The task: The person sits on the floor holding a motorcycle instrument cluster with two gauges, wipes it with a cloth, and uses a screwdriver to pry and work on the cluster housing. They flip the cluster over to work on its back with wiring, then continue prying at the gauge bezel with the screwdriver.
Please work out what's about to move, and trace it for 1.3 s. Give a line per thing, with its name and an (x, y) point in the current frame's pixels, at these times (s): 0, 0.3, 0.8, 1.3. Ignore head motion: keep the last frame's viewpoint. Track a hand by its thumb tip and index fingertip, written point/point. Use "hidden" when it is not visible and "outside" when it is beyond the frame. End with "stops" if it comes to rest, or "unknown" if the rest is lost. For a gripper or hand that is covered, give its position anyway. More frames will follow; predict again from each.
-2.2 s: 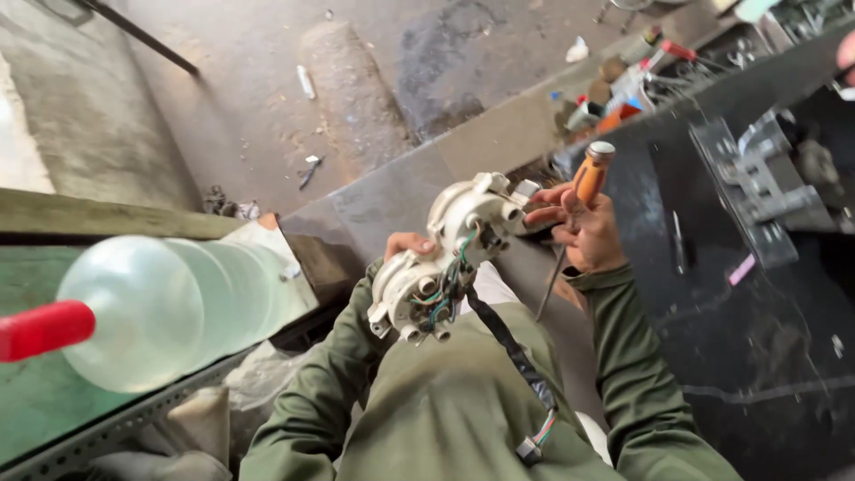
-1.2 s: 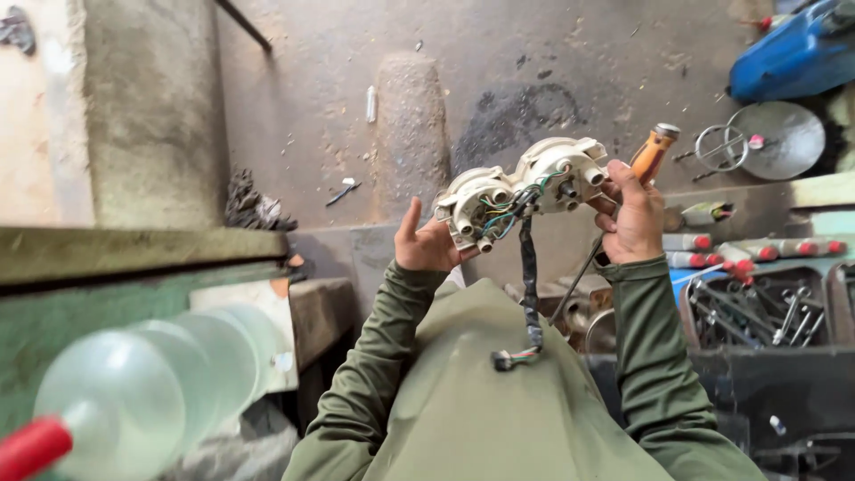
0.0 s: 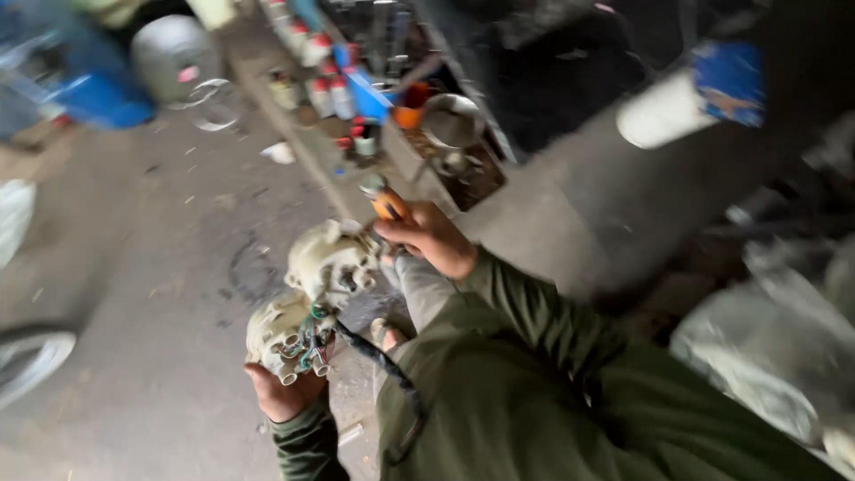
twin-gauge motorcycle instrument cluster: (311, 297) (409, 258) (562, 259) (690, 199)
long orange-handled screwdriver: (405, 235) (514, 265) (635, 297) (773, 264)
left hand: (245, 373)/(278, 309) (337, 269)/(366, 247) (518, 243)/(542, 202) (636, 156)/(625, 122)
right hand: (380, 231)/(387, 239) (510, 240)/(496, 245) (633, 286)/(611, 263) (724, 274)/(748, 216)

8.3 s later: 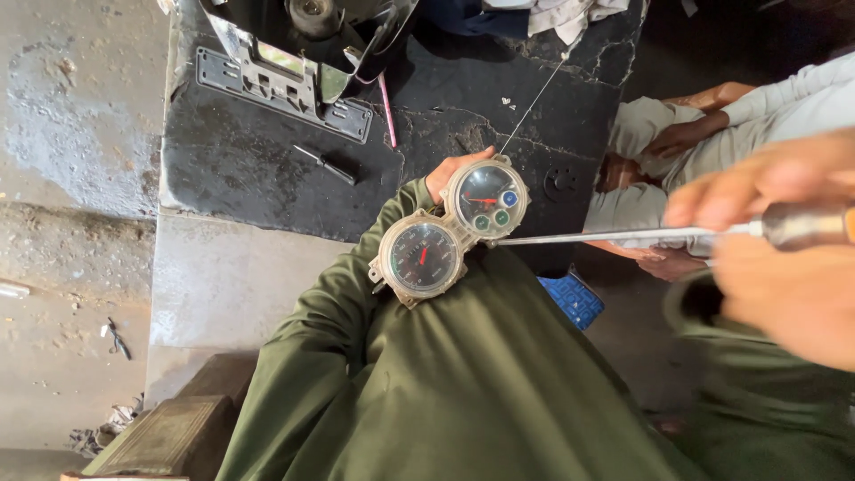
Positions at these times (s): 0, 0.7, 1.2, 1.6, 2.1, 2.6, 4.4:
twin-gauge motorcycle instrument cluster: (454, 228) (450, 233) (449, 232) (450, 232) (457, 242) (464, 247) (465, 254)
long orange-handled screwdriver: (748, 230) (729, 248) (739, 233) (722, 223) (714, 235) (670, 195) (722, 197)
left hand: (486, 149)/(497, 171) (483, 150)/(493, 174) (481, 151)/(490, 176) (480, 152)/(491, 174) (494, 158)/(501, 179) (505, 160)/(521, 183) (502, 173)/(509, 181)
right hand: (822, 237)/outside (722, 264)/(683, 244) (719, 239)/(694, 199) (707, 235)/(668, 219) (797, 252)/(755, 244) (758, 214)/(699, 190) (835, 229)/(802, 246)

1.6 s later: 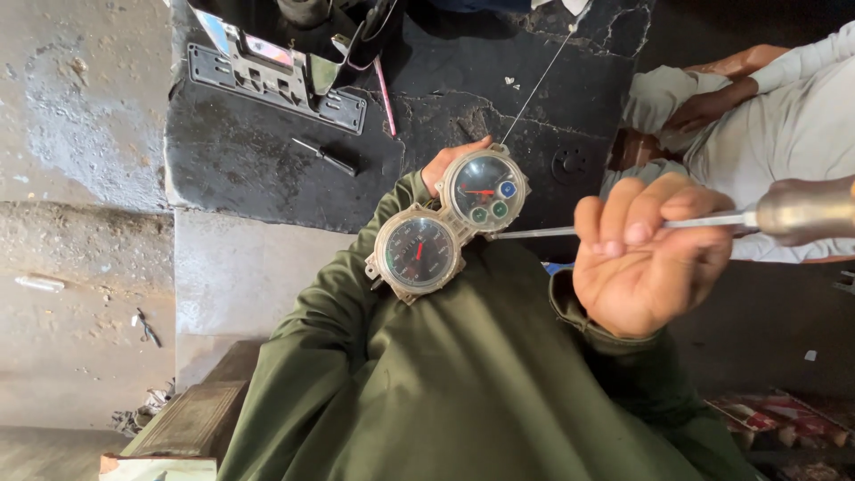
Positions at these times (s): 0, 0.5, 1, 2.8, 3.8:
twin-gauge motorcycle instrument cluster: (452, 222) (459, 232) (466, 238) (466, 245) (470, 246)
long orange-handled screwdriver: (728, 220) (721, 232) (669, 192) (735, 185) (706, 224)
left hand: (481, 138)/(493, 160) (496, 144)/(502, 166) (507, 146)/(524, 170) (503, 161)/(509, 170) (508, 165)/(511, 172)
right hand: (712, 234)/(669, 216) (813, 251)/(766, 243) (765, 215)/(700, 188) outside/(823, 239) (814, 269)/(718, 234)

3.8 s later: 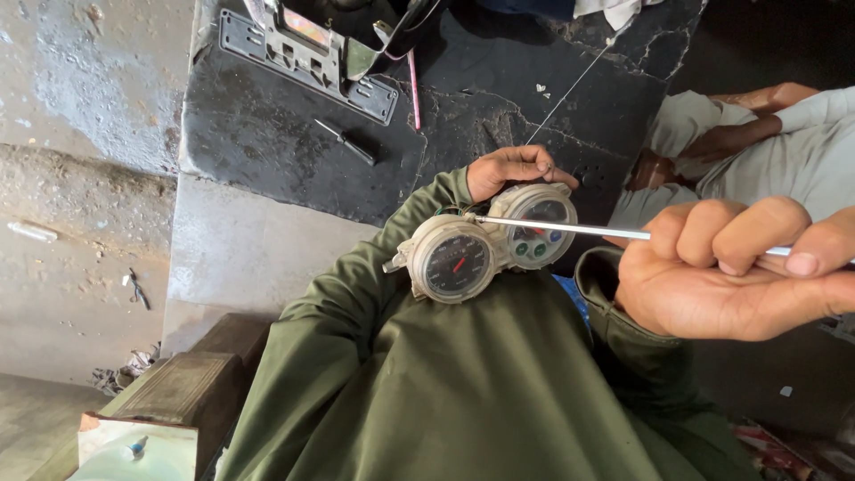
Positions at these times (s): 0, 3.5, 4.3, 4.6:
twin-gauge motorcycle instrument cluster: (492, 243) (482, 230) stops
long orange-handled screwdriver: (755, 249) (660, 194) (668, 204) (725, 198)
left hand: (542, 167)/(544, 174) (522, 162)/(526, 169) stops
right hand: outside/(765, 260) (845, 254)/(802, 177) outside/(850, 205) (742, 237)/(850, 139)

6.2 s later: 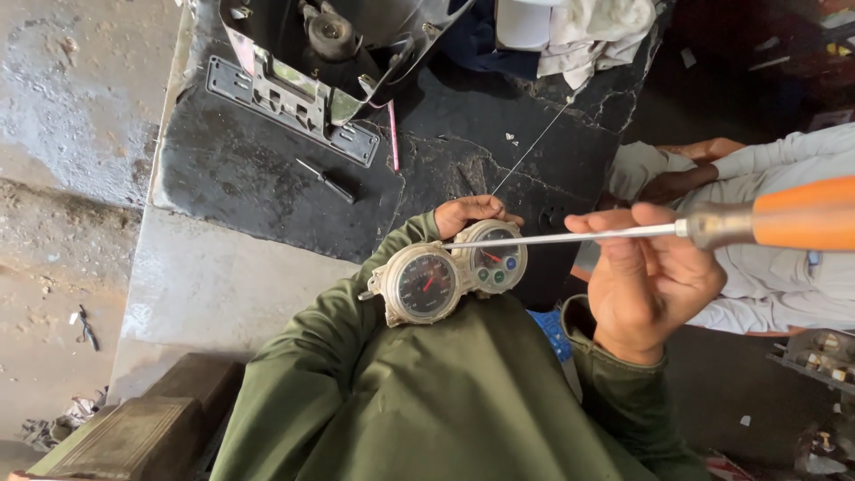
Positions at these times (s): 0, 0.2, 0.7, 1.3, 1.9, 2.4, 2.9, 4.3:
twin-gauge motorcycle instrument cluster: (458, 270) (460, 270) (460, 274) (458, 272) (460, 268) (460, 266) (454, 271) (458, 241)
long orange-handled screwdriver: (675, 228) (682, 237) (740, 206) (770, 171) (752, 160) (553, 165) (528, 186) (706, 209)
left hand: (496, 207)/(499, 214) (499, 207)/(501, 214) (500, 210)/(505, 219) (496, 206)/(501, 213) (500, 203)/(508, 213) (497, 199)/(504, 212) (490, 212)/(497, 223) (484, 185)/(511, 193)
right hand: (622, 224)/(644, 203) (607, 228)/(628, 218) (752, 209)/(747, 185) (779, 167)/(769, 168) (749, 157)/(743, 158) (530, 164)/(517, 165) (504, 202)/(499, 198) (766, 204)/(728, 207)

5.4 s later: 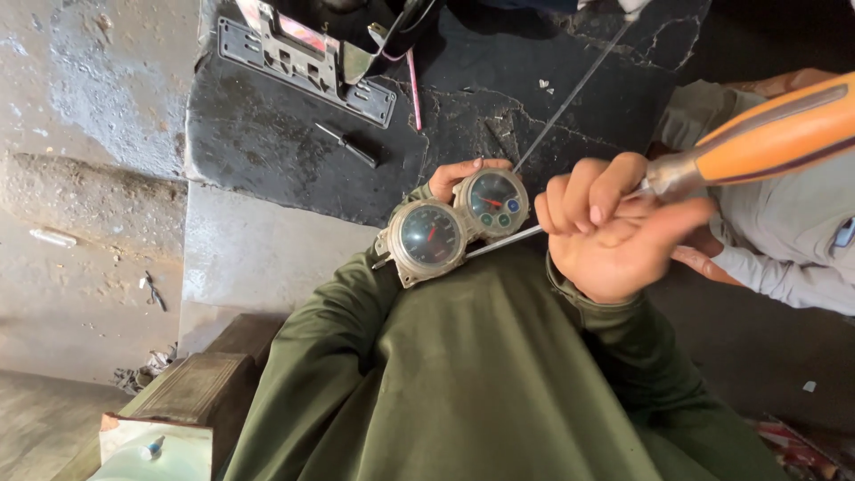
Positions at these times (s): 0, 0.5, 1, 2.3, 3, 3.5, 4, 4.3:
long orange-handled screwdriver: (641, 188) (655, 186) (610, 181) (588, 131) (612, 148) (597, 148) (598, 120) (603, 123)
right hand: (715, 219)/(603, 225) (727, 202)/(660, 162) (604, 213)/(602, 172) (592, 146)/(563, 156) (579, 143)/(556, 162) (575, 151)/(550, 163) (579, 149)/(555, 160) (588, 159)/(567, 137)

